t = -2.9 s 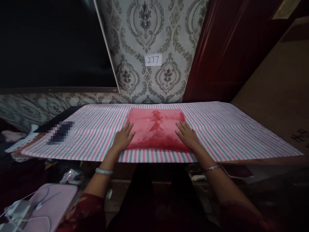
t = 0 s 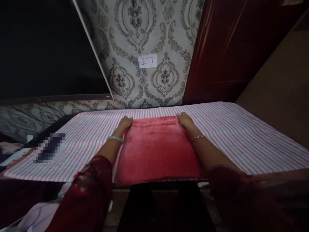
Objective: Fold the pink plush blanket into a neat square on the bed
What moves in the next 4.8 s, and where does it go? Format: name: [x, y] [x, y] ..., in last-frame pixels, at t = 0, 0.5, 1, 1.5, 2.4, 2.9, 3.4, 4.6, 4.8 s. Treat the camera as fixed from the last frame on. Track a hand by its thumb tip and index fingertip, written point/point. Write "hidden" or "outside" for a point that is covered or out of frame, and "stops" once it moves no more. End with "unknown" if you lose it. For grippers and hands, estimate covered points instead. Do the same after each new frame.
right hand: [177, 114]/[179, 115] [162, 123]/[160, 120] [171, 119]/[171, 121] [173, 118]/[172, 117] [174, 144]/[172, 134] [192, 146]/[189, 136] [166, 163]/[164, 149] [207, 172]/[201, 153] [208, 170]/[199, 153]

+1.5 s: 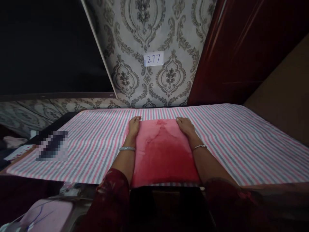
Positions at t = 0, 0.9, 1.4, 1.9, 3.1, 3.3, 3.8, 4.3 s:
pink plush blanket: [163, 150] [163, 150] [163, 150] [163, 150] [166, 151] [166, 151] [166, 151] [171, 139]
left hand: [138, 118]/[141, 116] [156, 151]/[154, 139] [122, 155]/[122, 146] [165, 170]/[163, 152] [120, 183]/[130, 164] [120, 179]/[130, 162] [125, 167]/[125, 152] [121, 95]/[118, 100]
right hand: [178, 119]/[177, 118] [179, 146]/[177, 136] [198, 150]/[195, 139] [171, 167]/[168, 151] [214, 177]/[209, 157] [215, 176]/[207, 158] [214, 158]/[208, 148] [207, 92]/[206, 95]

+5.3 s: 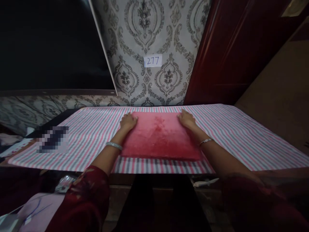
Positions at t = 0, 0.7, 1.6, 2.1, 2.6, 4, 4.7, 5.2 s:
left hand: [138, 117]/[133, 113] [150, 119]/[146, 115] [142, 116]/[139, 113] [144, 122]/[140, 116] unknown
right hand: [176, 116]/[179, 112] [164, 120]/[166, 115] [171, 124]/[173, 118] [169, 129]/[171, 121] [165, 142]/[164, 132] [191, 157]/[186, 142] [193, 156]/[188, 143] [194, 157]/[186, 144]

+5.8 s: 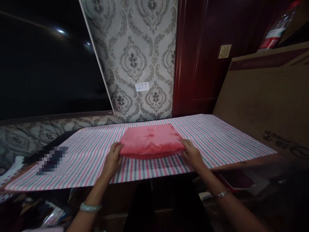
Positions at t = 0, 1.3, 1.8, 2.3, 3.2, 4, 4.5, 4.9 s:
pink plush blanket: [151, 140] hidden [155, 154] [154, 152] [153, 147] stops

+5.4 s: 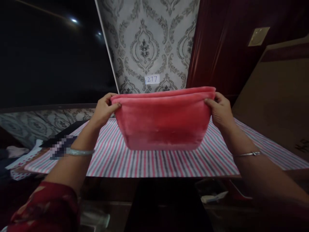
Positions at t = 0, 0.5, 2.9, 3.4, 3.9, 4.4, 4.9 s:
pink plush blanket: [163, 121] [162, 150] [153, 148] [163, 147] [165, 146] [166, 149] [165, 149]
left hand: [120, 105]/[119, 99] [138, 125]/[137, 123] [137, 127]/[134, 132] [138, 131]/[133, 130] [137, 133]/[132, 130] stops

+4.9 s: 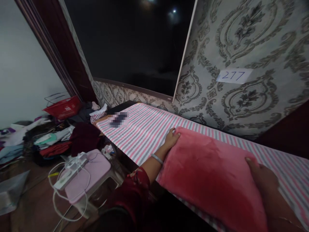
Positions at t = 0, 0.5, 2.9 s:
pink plush blanket: [212, 174] [224, 154] [238, 174]
left hand: [180, 134]/[175, 128] [186, 115]/[188, 115] [198, 149]/[192, 133]

